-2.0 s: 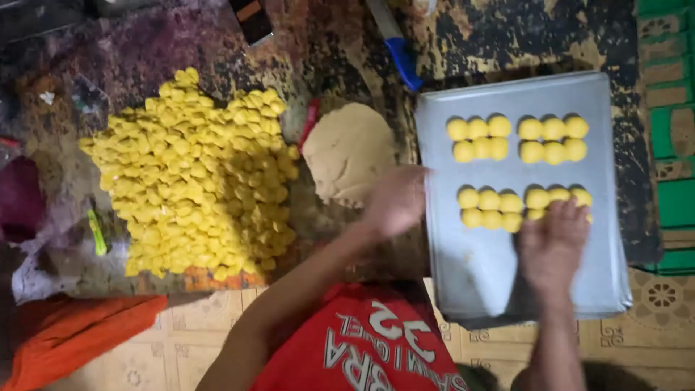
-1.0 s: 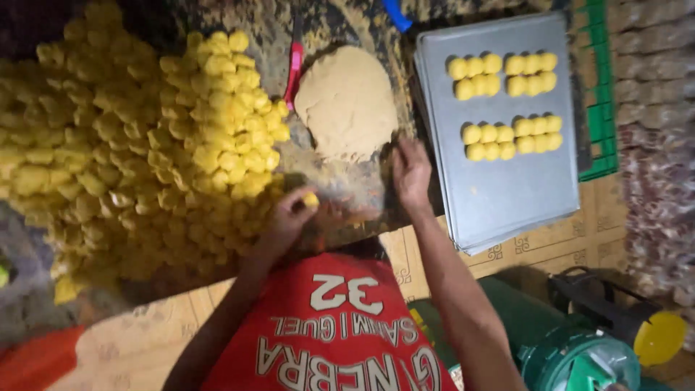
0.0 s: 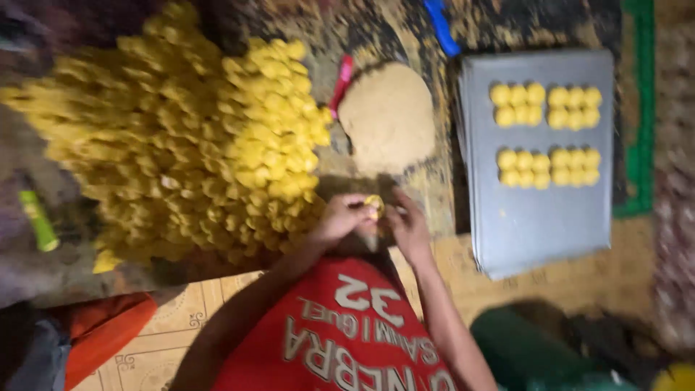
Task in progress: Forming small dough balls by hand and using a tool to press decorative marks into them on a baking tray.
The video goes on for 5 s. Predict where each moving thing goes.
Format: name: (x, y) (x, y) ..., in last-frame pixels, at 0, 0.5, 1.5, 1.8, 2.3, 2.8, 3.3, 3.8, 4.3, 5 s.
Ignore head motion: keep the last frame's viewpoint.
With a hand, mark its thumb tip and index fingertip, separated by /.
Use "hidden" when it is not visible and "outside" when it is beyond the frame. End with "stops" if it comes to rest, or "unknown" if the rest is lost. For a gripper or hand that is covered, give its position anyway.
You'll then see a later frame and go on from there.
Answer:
yellow dough ball: (374, 204) (379, 207) (389, 217) (428, 223) (510, 219) (511, 225) stops
yellow dough ball: hidden hidden hidden hidden (340, 201) (358, 221) (376, 195) (396, 211) (395, 216) (391, 222)
left hand: (383, 211)/(377, 202) (390, 210)/(389, 198) (385, 207)/(383, 197) (327, 211)/(320, 201) (360, 197)/(357, 199) (375, 229)/(370, 215) (388, 195)/(383, 191) (408, 219)/(407, 202) (403, 219)/(407, 215) (378, 209)/(378, 197)
right hand: (389, 205)/(395, 190) (391, 219)/(386, 205) (401, 214)/(405, 205) (455, 223)/(459, 215) (528, 233)/(536, 224) (399, 176)/(402, 172) (395, 223)/(389, 201) (407, 214)/(412, 200) (410, 220)/(405, 213) (406, 222)/(408, 211)

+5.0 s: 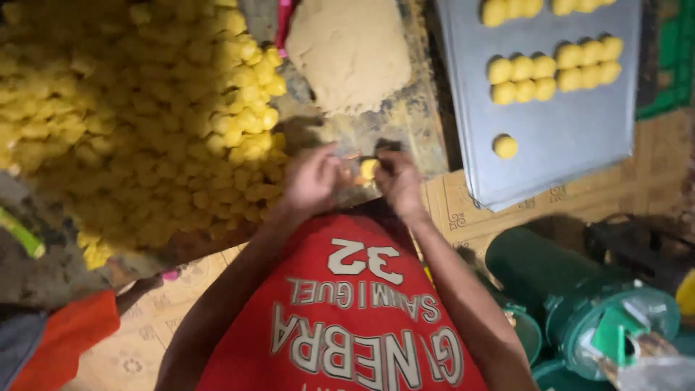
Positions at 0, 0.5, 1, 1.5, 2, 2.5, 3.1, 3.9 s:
yellow dough ball: (369, 168) (498, 170) (507, 173) stops
yellow dough ball: hidden (321, 168) (349, 172) (331, 175) (358, 152) (362, 163) (375, 174) (458, 159)
left hand: (337, 162)/(336, 147) (338, 168)/(334, 163) (364, 179)/(363, 158) (340, 179)/(332, 167) (376, 156)/(367, 147) (367, 168)/(367, 156) (384, 169)/(387, 161) (380, 170)/(389, 157)
right hand: (375, 170)/(377, 157) (531, 178)/(540, 170) (488, 186)/(486, 171) (371, 109)/(375, 110) (398, 163)/(385, 155) (368, 180)/(365, 157) (384, 170)/(380, 161) (482, 162)/(485, 154)

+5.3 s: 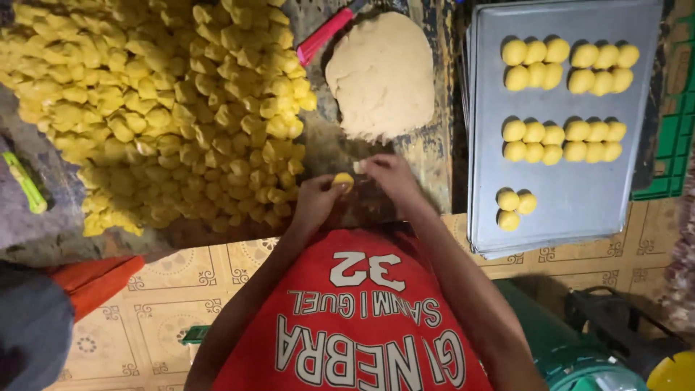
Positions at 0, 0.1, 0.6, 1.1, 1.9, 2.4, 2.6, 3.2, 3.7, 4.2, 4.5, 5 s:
yellow dough ball: (343, 180) (348, 167) (371, 174) (378, 183) (374, 190) (534, 228) (533, 219) (528, 224) stops
yellow dough ball: hidden hidden hidden hidden hidden (376, 184) (396, 199) (344, 194) (371, 166) (389, 180) (381, 183) (401, 189)
left hand: (346, 185)/(344, 179) (358, 180)/(354, 168) (376, 178)/(373, 167) (387, 191)/(394, 179) (358, 182)/(357, 168) (389, 184)/(396, 171) (413, 203)/(418, 193) (353, 200)/(352, 186) (377, 165)/(369, 160) (388, 185)/(394, 175) (386, 193)/(387, 176) (394, 199)/(407, 178)
right hand: (357, 174)/(357, 174) (368, 176)/(360, 165) (375, 180)/(379, 169) (391, 190)/(387, 180) (382, 194)/(386, 181) (564, 239)/(575, 234) (542, 231)/(557, 221) (382, 142)/(386, 139) (394, 190)/(382, 180) (390, 187)/(398, 174) (385, 189)/(386, 178) (401, 187)/(400, 181)

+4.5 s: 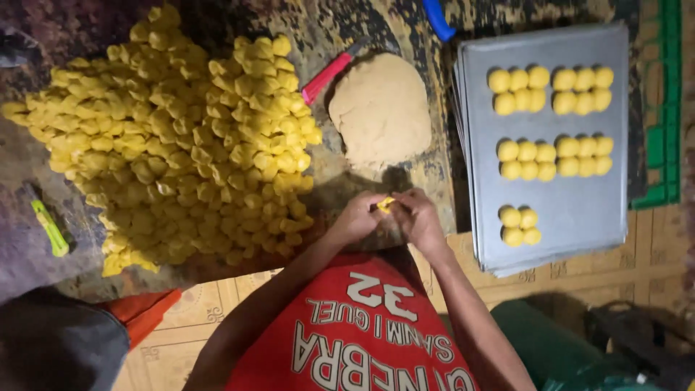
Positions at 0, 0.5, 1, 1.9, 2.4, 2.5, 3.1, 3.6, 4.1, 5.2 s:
yellow dough ball: (384, 203) (401, 209) (401, 218) (544, 219) stops
yellow dough ball: hidden hidden hidden hidden (343, 213) (353, 222) (360, 193) (377, 207) (388, 218) (555, 235)
left hand: (390, 212)/(390, 196) (398, 217)/(409, 197) (401, 200)/(406, 188) (276, 113)/(277, 105) (346, 215)/(346, 205) (355, 226)/(350, 211) (361, 193)/(358, 189) (377, 209)/(375, 201) (389, 221)/(394, 215) (422, 227)/(426, 218)
right hand: (390, 208)/(389, 198) (404, 206)/(402, 200) (415, 222)/(422, 215) (430, 212)/(429, 208) (373, 167)/(376, 162) (376, 169)/(380, 167) (375, 225)/(364, 216) (381, 225)/(382, 202) (396, 215)/(397, 211) (557, 245)/(576, 238)

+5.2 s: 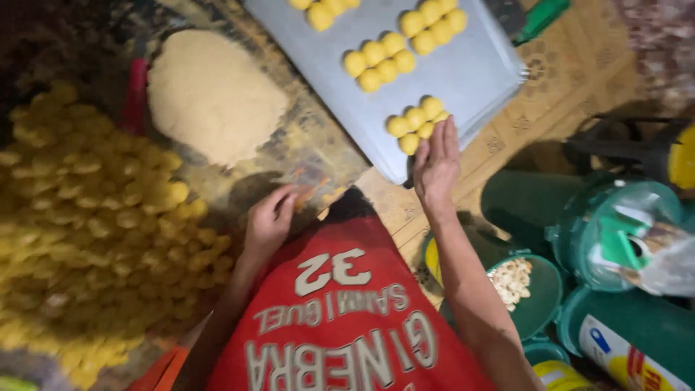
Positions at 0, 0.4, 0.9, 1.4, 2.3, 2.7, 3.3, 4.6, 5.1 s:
yellow dough ball: hidden hidden (230, 216) (249, 181) (272, 185) (289, 187) (283, 199) (444, 78) (444, 78)
yellow dough ball: hidden hidden hidden hidden hidden hidden hidden (203, 228) (233, 186)
left hand: (294, 199)/(295, 188) (110, 190)/(95, 183) (198, 233)/(189, 229) (227, 195)/(226, 191) (259, 198)/(252, 186) (269, 197)/(272, 192) (234, 183)/(225, 166) (193, 232)/(190, 223) (235, 190)/(231, 183)
right hand: (425, 139)/(439, 120) (358, 188)/(351, 175) (210, 179)/(211, 176) (229, 203)/(218, 200) (257, 207)/(252, 204) (279, 195)/(274, 189) (270, 210)/(268, 197) (231, 159)/(231, 156) (242, 214)/(226, 207)

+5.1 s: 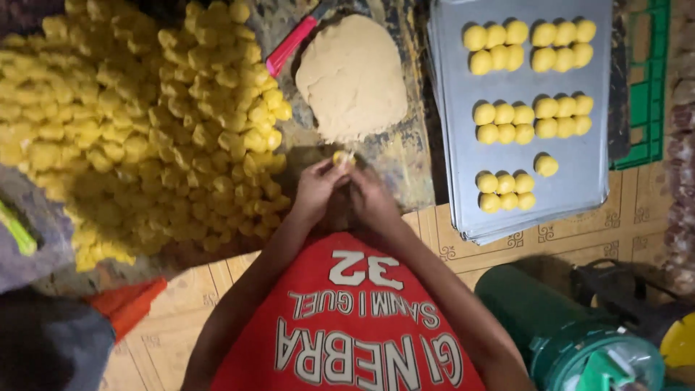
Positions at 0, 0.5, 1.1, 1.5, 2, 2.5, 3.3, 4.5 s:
yellow dough ball: (343, 160) (354, 176) (366, 192) (369, 198) (522, 207) (547, 187) stops
yellow dough ball: hidden hidden hidden hidden hidden hidden (271, 125) (353, 188)
left hand: (347, 164)/(342, 157) (356, 186)/(355, 172) (365, 193)/(369, 186) (368, 206)/(370, 182) (386, 192)/(394, 182) (326, 168)/(334, 159) (285, 134)/(284, 129) (361, 191)/(354, 180)
right hand: (351, 188)/(342, 175) (356, 180)/(360, 169) (373, 191)/(369, 184) (368, 189)/(368, 183) (529, 206)/(529, 202) (558, 206)/(558, 195) (377, 133)/(382, 132) (359, 195)/(360, 180)

